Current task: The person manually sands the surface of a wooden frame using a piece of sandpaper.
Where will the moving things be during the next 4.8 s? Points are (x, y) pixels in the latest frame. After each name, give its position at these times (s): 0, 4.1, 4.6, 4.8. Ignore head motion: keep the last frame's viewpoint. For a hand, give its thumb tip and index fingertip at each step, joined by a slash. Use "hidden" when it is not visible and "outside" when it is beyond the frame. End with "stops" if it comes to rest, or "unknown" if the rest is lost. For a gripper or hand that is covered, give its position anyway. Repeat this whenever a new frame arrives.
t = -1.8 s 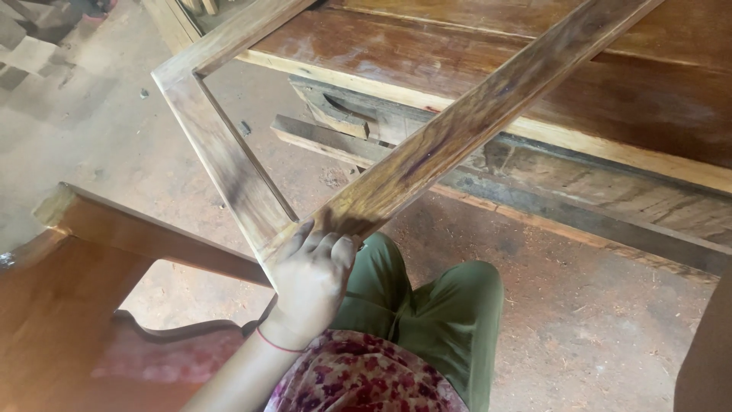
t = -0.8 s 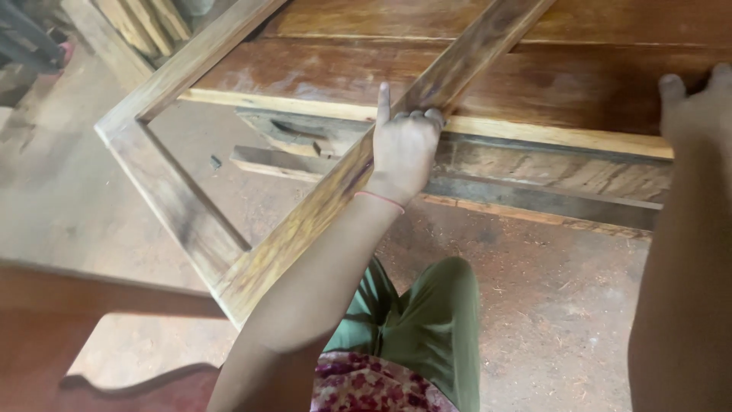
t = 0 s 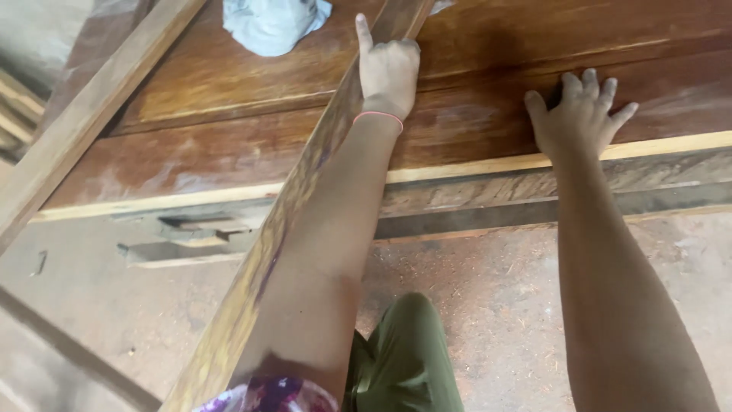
rectangular wooden frame: (334, 126) (262, 219) (290, 175) (301, 156)
small blue-grey sandpaper piece: (398, 48) (219, 381) (275, 257) (297, 215)
left hand: (399, 57)/(404, 64) (224, 386)/(225, 375) (271, 268)/(275, 269) (289, 226)/(292, 225)

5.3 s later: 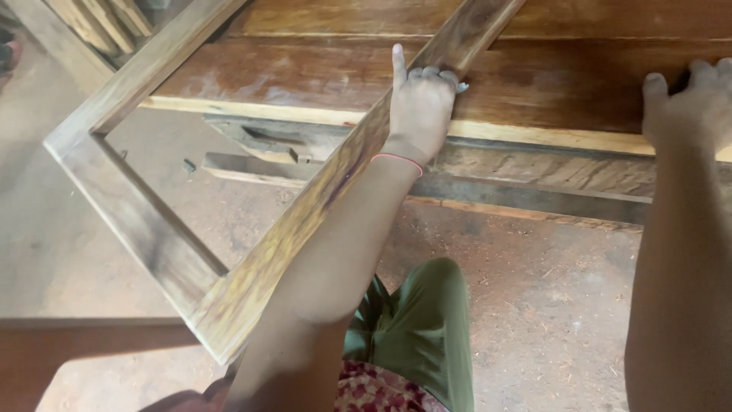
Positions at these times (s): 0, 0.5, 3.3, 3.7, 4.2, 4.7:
rectangular wooden frame: (383, 120) (407, 101) (452, 64) (498, 21) outside outside
small blue-grey sandpaper piece: (446, 82) (499, 31) (377, 137) (450, 62) (481, 19) (484, 18)
left hand: (458, 85)/(442, 93) (511, 32)/(495, 38) (427, 195)/(412, 126) (505, 112)/(489, 49) (528, 63)/(513, 3) (524, 67)/(514, 3)
right hand: (658, 80)/(704, 68) (651, 83)/(691, 69) (668, 80)/(702, 71) (668, 94)/(720, 78) (666, 88)/(718, 73) (666, 87)/(718, 70)

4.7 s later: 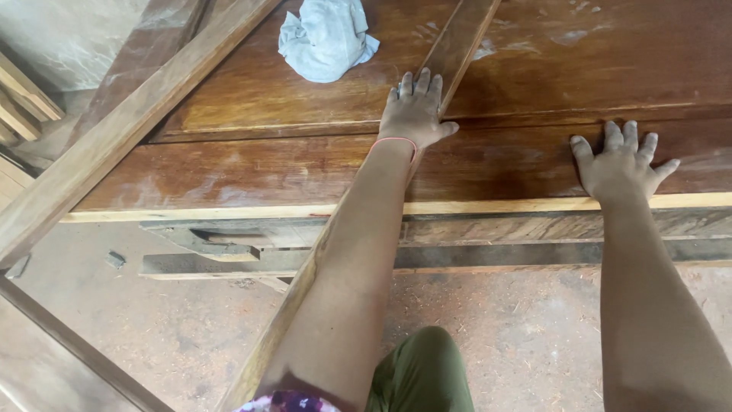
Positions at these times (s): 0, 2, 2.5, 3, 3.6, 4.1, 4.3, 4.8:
rectangular wooden frame: (446, 69) (378, 174) (368, 172) (371, 135) (337, 156) (323, 166) (329, 175) (357, 205)
small blue-grey sandpaper piece: (412, 89) outside outside (176, 358) (163, 349) (117, 342) (113, 333) (100, 311)
left hand: (455, 131)/(436, 74) outside/(260, 387) outside/(200, 383) (221, 343)/(176, 327) (236, 335)/(182, 313) (157, 314)/(139, 302) (130, 311)/(122, 298) (112, 295)/(109, 283)

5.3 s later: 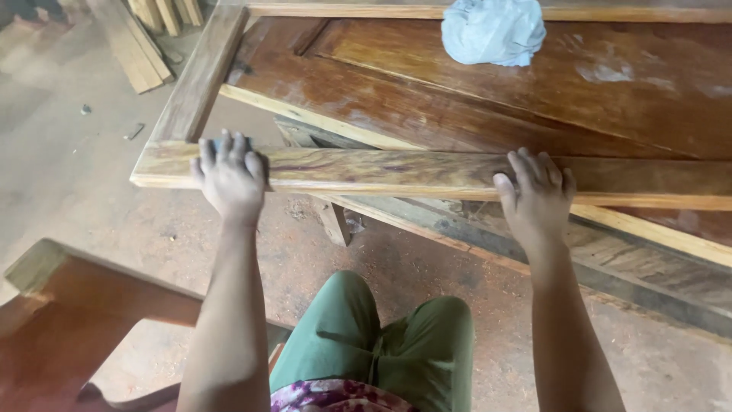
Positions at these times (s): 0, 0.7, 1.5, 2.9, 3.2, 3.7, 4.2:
rectangular wooden frame: (469, 175) (540, 175) (468, 182) (478, 181) stops
small blue-grey sandpaper piece: (226, 151) (483, 168) (506, 175) (317, 184) (359, 191) (377, 193) (343, 178)
left hand: (254, 154)/(244, 135) (526, 198)/(508, 152) (556, 222)/(535, 164) (365, 214)/(319, 183) (396, 219)/(366, 183) (407, 232)/(370, 191) (387, 215)/(346, 181)
right hand: (500, 176)/(515, 158) (596, 161)/(598, 153) (616, 144)/(631, 160) (627, 136)/(635, 158) (627, 136)/(634, 161) (623, 133)/(634, 157) (634, 140)/(641, 158)

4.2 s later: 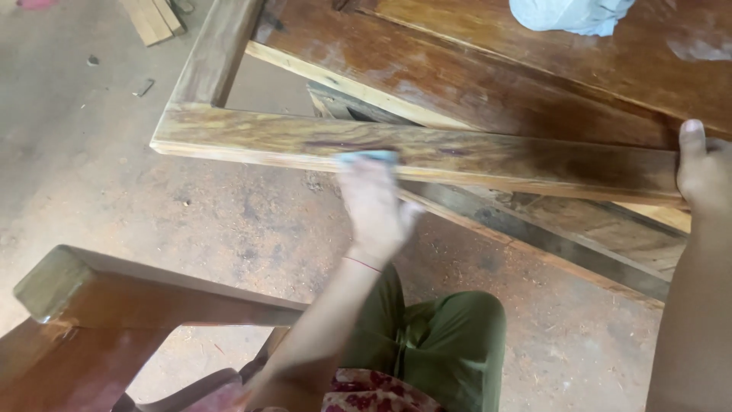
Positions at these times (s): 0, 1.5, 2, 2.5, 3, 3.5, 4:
rectangular wooden frame: (503, 160) (526, 159) (537, 173) (529, 154) (462, 149) (456, 146) (433, 147)
small blue-grey sandpaper piece: (366, 159) (470, 147) (473, 172) (444, 149) (621, 166) (421, 184) (477, 166)
left hand: (413, 204)/(370, 163) (498, 202)/(488, 148) (469, 178)/(474, 164) (406, 126)/(401, 107) (379, 104)/(368, 131) (383, 103)/(374, 127) (376, 103)/(376, 118)
right hand: (695, 130)/(695, 150) (690, 116)/(702, 145) (632, 151)/(648, 147) (408, 172)/(435, 130) (570, 162)/(611, 145) (409, 185)/(404, 174) (465, 170)/(465, 158)

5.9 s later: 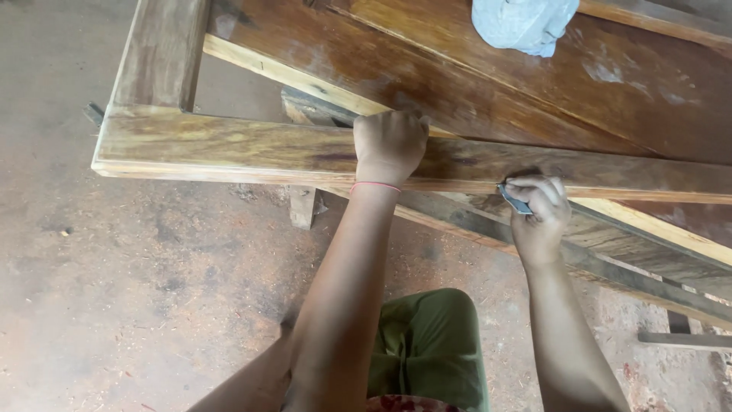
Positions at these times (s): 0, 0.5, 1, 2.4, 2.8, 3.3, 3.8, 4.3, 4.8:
rectangular wooden frame: (475, 165) (489, 164) (492, 168) (536, 175) (582, 187) (541, 187) (538, 184) (521, 183) (483, 184)
small blue-grey sandpaper piece: (516, 199) (422, 197) (575, 200) (601, 197) (662, 206) (662, 216) (670, 219) (668, 223) (653, 234)
left hand: (426, 116)/(410, 130) (424, 117)/(407, 136) (429, 120)/(409, 137) (444, 123)/(408, 147) (501, 182)/(473, 148) (626, 219)/(627, 169) (607, 216)/(611, 169) (585, 222)/(606, 169) (556, 226)/(582, 174)
right hand: (509, 188)/(512, 193) (423, 191)/(420, 188) (582, 195)/(570, 193) (603, 198)/(590, 197) (668, 213)/(658, 205) (650, 220)/(655, 212) (645, 221)/(648, 214) (643, 226)/(649, 218) (639, 241)/(635, 226)

